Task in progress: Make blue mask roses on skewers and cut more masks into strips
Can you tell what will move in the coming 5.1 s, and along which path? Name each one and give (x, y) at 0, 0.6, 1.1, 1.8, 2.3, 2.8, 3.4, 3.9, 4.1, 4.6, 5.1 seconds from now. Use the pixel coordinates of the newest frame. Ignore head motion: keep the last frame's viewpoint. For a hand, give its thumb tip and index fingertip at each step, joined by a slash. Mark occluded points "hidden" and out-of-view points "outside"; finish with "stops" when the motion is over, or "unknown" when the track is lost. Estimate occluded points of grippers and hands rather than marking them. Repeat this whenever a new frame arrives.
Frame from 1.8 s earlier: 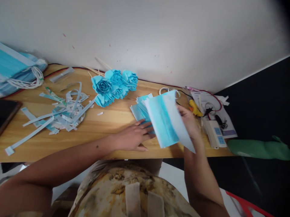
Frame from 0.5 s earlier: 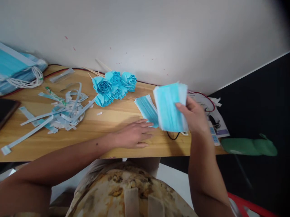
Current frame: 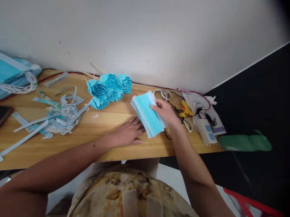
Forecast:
stack of trimmed blue masks: (148, 113) (147, 114) (164, 102) (147, 110) (153, 99) (142, 101) (143, 98) (143, 102) (141, 107) (141, 105) (142, 113)
left hand: (143, 143)/(148, 130) (143, 143)/(149, 130) (143, 143)/(147, 130) (144, 132)/(146, 125) (143, 103)/(139, 101) (142, 102)/(138, 99) (142, 105)/(139, 102) (140, 111)/(136, 109) (138, 115)/(134, 112) (135, 107)/(131, 104) (136, 112)/(134, 109)
right hand: (152, 107)/(152, 106) (148, 108)/(149, 108) (168, 96)/(165, 93) (146, 106)/(148, 106) (154, 102)/(151, 95) (143, 104)/(144, 95) (143, 104)/(142, 99) (143, 107)/(140, 103) (147, 103)/(146, 101) (151, 102)/(151, 101) (155, 105)/(152, 100)

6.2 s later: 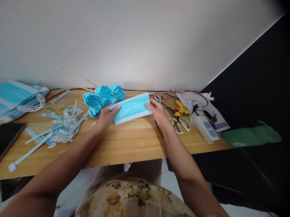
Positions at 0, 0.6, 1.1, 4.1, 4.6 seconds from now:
stack of trimmed blue masks: (132, 108) (138, 105) (136, 109) (136, 106) (137, 106)
left hand: (122, 106)/(119, 110) (125, 110)/(125, 109) (131, 116)/(129, 112) (129, 114)/(129, 115) (129, 113)/(127, 112)
right hand: (145, 104)/(144, 102) (134, 110)/(136, 110) (133, 115)/(135, 113) (133, 114)/(133, 109) (132, 116)/(134, 114)

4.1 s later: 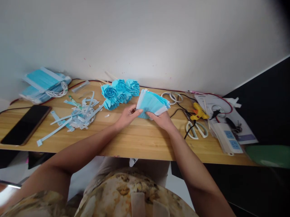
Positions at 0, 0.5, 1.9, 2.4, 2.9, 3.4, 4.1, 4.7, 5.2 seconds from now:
stack of trimmed blue masks: (151, 104) (152, 104) (149, 103) (150, 103) (164, 94) (159, 100) (152, 104) (146, 105) (147, 106)
right hand: (147, 112)/(147, 107) (146, 113)/(147, 111) (146, 113)/(150, 116) (146, 112)/(150, 115) (157, 102)/(158, 109) (157, 103)/(154, 104) (147, 112)/(148, 113) (144, 114)/(150, 118) (151, 109)/(156, 116)

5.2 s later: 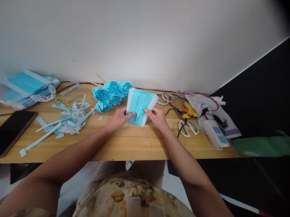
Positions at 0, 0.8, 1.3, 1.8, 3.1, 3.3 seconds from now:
left hand: (137, 113)/(135, 113) (136, 111)/(134, 112) (137, 113)/(135, 110) (134, 112)/(130, 92) (135, 113)/(135, 112) (135, 114)/(133, 115)
right hand: (144, 109)/(150, 116) (141, 112)/(144, 115) (139, 113)/(143, 116) stops

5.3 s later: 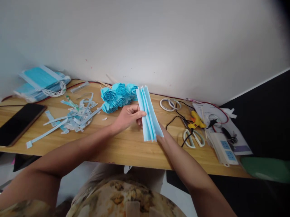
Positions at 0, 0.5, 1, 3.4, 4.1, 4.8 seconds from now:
stack of trimmed blue masks: (149, 114) (163, 107) (149, 108) (147, 109) (144, 108) (145, 108)
left hand: (150, 112)/(141, 118) (160, 102)/(153, 92) (145, 106)/(147, 111) (140, 106)/(140, 105) (141, 106)/(139, 111) (139, 103)/(134, 92)

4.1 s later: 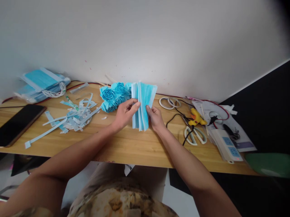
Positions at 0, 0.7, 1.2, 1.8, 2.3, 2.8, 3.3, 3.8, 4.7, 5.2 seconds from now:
stack of trimmed blue masks: (143, 105) (144, 105) (141, 106) (143, 102) (144, 102) (144, 101) (144, 119) (141, 120) stops
pile of cut mask edge strips: (76, 116) (76, 116) (76, 116) (76, 116) (76, 116) (76, 116) (72, 114) (89, 112) (88, 114) (81, 122)
left hand: (140, 102)/(139, 108) (138, 99)/(133, 90) (137, 99)/(134, 105) (142, 105)/(133, 87) (141, 109)/(139, 109) (142, 108)/(142, 106) (86, 127)/(87, 113) (80, 122)/(76, 109) (98, 101)/(103, 101) (93, 109)/(97, 109)
right hand: (146, 105)/(143, 108) (148, 106)/(141, 107) (145, 105)/(144, 111) (145, 107)/(144, 105) (142, 109)/(143, 110) (143, 107)/(145, 105) (145, 119)/(155, 108) (145, 120)/(154, 109) (145, 121)/(153, 110) (145, 122)/(152, 110)

